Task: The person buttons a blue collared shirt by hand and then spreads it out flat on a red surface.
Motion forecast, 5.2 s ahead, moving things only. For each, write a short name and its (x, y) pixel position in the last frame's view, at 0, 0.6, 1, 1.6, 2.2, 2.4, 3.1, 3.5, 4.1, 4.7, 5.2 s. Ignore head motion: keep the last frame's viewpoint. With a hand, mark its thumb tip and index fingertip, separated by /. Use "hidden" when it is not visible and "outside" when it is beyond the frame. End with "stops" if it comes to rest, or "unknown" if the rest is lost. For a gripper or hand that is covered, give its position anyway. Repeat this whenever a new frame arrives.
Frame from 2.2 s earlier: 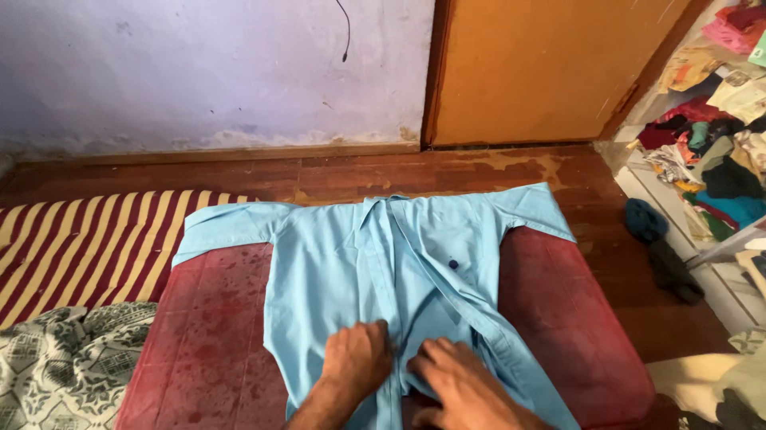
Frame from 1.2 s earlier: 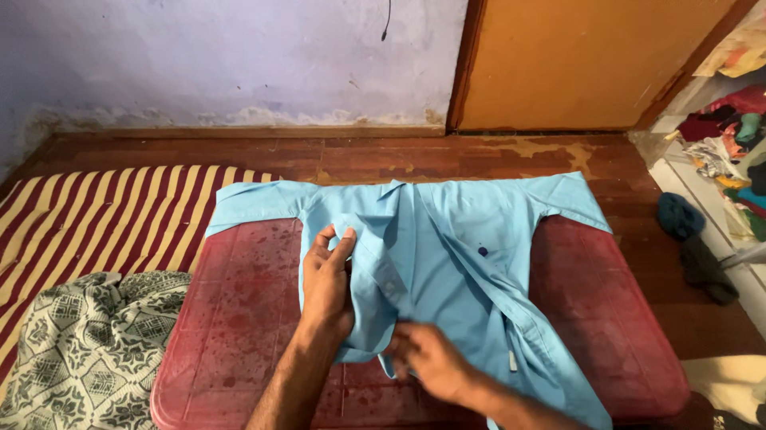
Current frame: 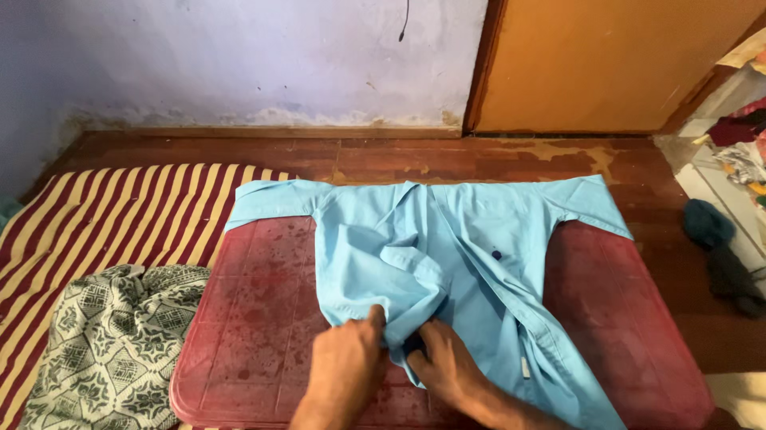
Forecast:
light blue collared shirt: (440, 275) (438, 273) (438, 282) (437, 285) (434, 287) (432, 289) (433, 287) (437, 288) (436, 289) (433, 293) (426, 289)
left hand: (372, 342)/(371, 320) (294, 265)/(287, 244) (343, 291)/(334, 272) (318, 280)/(315, 268) (322, 281)/(311, 257) (345, 297)/(337, 266) (326, 290)/(322, 266) (323, 282)/(316, 256) (345, 289)/(336, 263) (321, 284)/(301, 265) (393, 413)/(389, 392)
right hand: (415, 349)/(407, 332) (417, 343)/(398, 305) (379, 378)/(386, 389) (387, 380)/(384, 385) (391, 401)/(370, 367) (391, 373)/(393, 375) (411, 341)/(414, 341) (406, 344)/(408, 343) (386, 419)/(360, 385) outside (466, 328)/(470, 275)

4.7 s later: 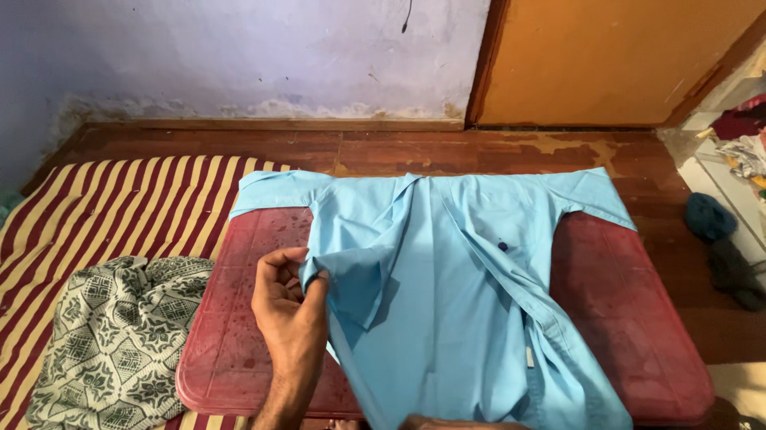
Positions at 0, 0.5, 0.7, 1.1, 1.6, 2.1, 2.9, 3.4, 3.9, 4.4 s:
left hand: (323, 270)/(303, 252) (394, 400)/(390, 379) (402, 360)/(384, 349) (513, 423)/(485, 377) (486, 355)/(478, 359) (532, 412)/(531, 413) (416, 299)/(389, 258) (406, 299)/(409, 288) (453, 335)/(461, 312) (471, 367)/(483, 349)
right hand: outside (467, 316)/(472, 263) (505, 312)/(519, 265) (550, 248)/(545, 229) (491, 302)/(487, 280) (503, 290)/(509, 280) outside (493, 398)/(499, 375) (501, 407)/(505, 381) (512, 352)/(517, 337)

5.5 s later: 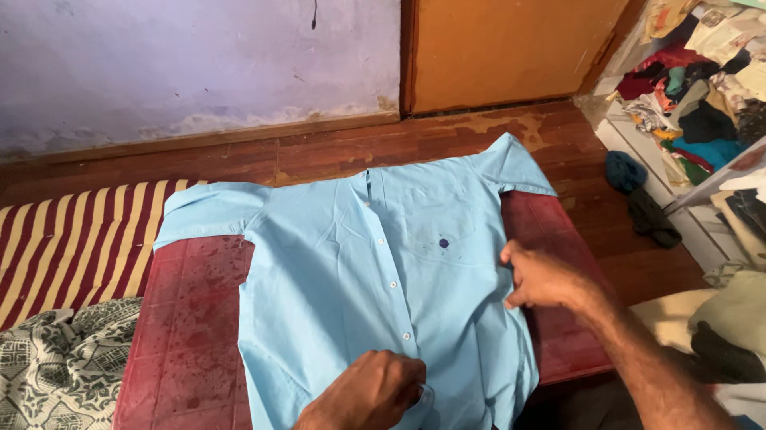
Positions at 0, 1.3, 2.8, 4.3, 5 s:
left hand: (414, 390)/(412, 392) outside/(425, 420) (263, 289)/(256, 290) (380, 250)/(372, 242) (379, 245)/(373, 251)
right hand: (507, 304)/(508, 265) (527, 299)/(517, 263) (398, 362)/(403, 359) (388, 250)/(390, 218) (380, 232)/(390, 209)

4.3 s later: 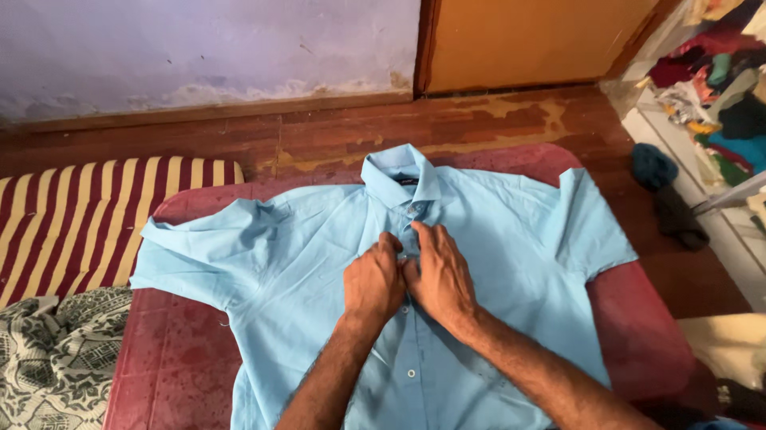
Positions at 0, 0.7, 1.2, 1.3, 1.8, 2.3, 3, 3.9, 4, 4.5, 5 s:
light blue collared shirt: (409, 317) (412, 313) (417, 308) (415, 309) (410, 308) (405, 306) (418, 303) (408, 308) stops
left hand: (402, 259)/(393, 248) (400, 251)/(393, 257) (404, 249)/(400, 254) (405, 244)/(401, 254) (396, 255)/(393, 225) (386, 260)/(381, 238) (417, 259)/(408, 236) (375, 250)/(372, 235) (381, 251)/(378, 238) (405, 253)/(394, 248) (404, 252)/(397, 253)
right hand: (413, 260)/(417, 223) (404, 238)/(418, 212) (430, 282)/(422, 252) (430, 293)/(425, 259) (548, 242)/(570, 214) (574, 263)/(609, 251) (598, 243)/(596, 232) (427, 256)/(436, 228) (410, 260)/(420, 231) (422, 250)/(418, 235) (414, 254)/(419, 248)

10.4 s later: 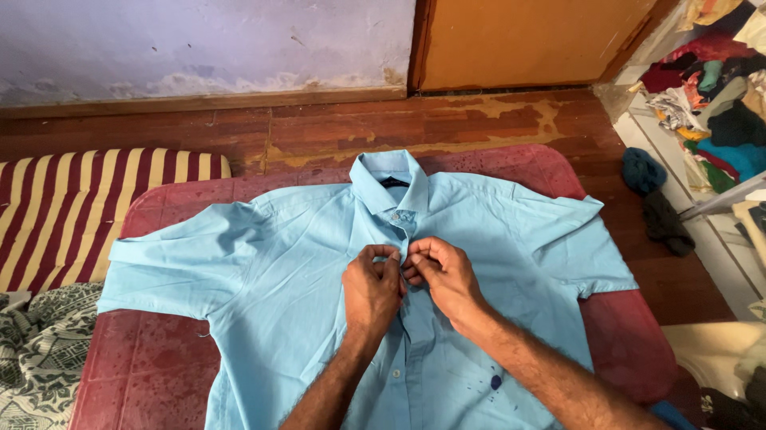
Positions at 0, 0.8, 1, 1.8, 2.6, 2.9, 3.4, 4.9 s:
left hand: (397, 253)/(398, 259) (396, 257)/(397, 259) (397, 264)/(395, 260) (392, 263)/(392, 261) (389, 259)/(387, 263) (392, 260)/(394, 263) (395, 258)/(400, 265) (412, 279)/(390, 232)
right hand: (414, 256)/(407, 255) (406, 260)/(404, 257) (407, 259)/(409, 255) (407, 264)/(405, 261) (406, 258)/(407, 262) (404, 260)/(406, 255) (413, 257)/(407, 259) (398, 234)/(388, 209)

